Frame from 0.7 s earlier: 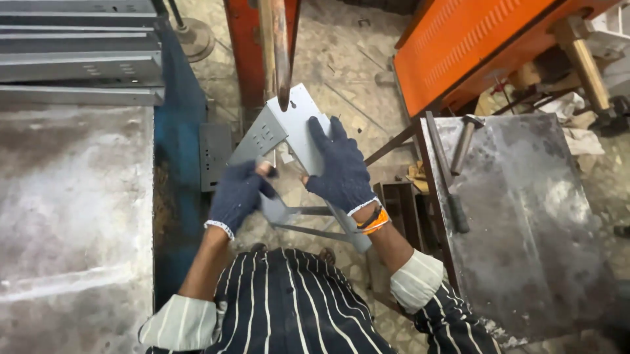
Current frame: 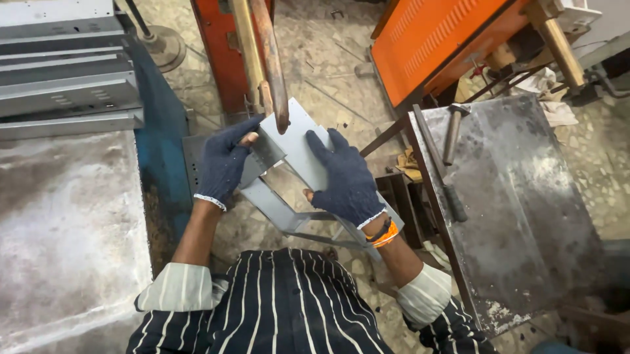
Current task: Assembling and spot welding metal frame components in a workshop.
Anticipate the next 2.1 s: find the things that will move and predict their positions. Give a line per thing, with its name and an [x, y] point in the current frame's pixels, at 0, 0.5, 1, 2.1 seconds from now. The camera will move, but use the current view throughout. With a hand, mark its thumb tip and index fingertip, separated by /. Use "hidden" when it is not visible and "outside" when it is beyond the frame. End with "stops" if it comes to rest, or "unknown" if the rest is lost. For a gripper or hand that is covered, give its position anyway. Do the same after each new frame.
left hand: [255, 135]/[258, 119] [269, 128]/[267, 110] [274, 128]/[260, 99] [264, 126]/[267, 106]

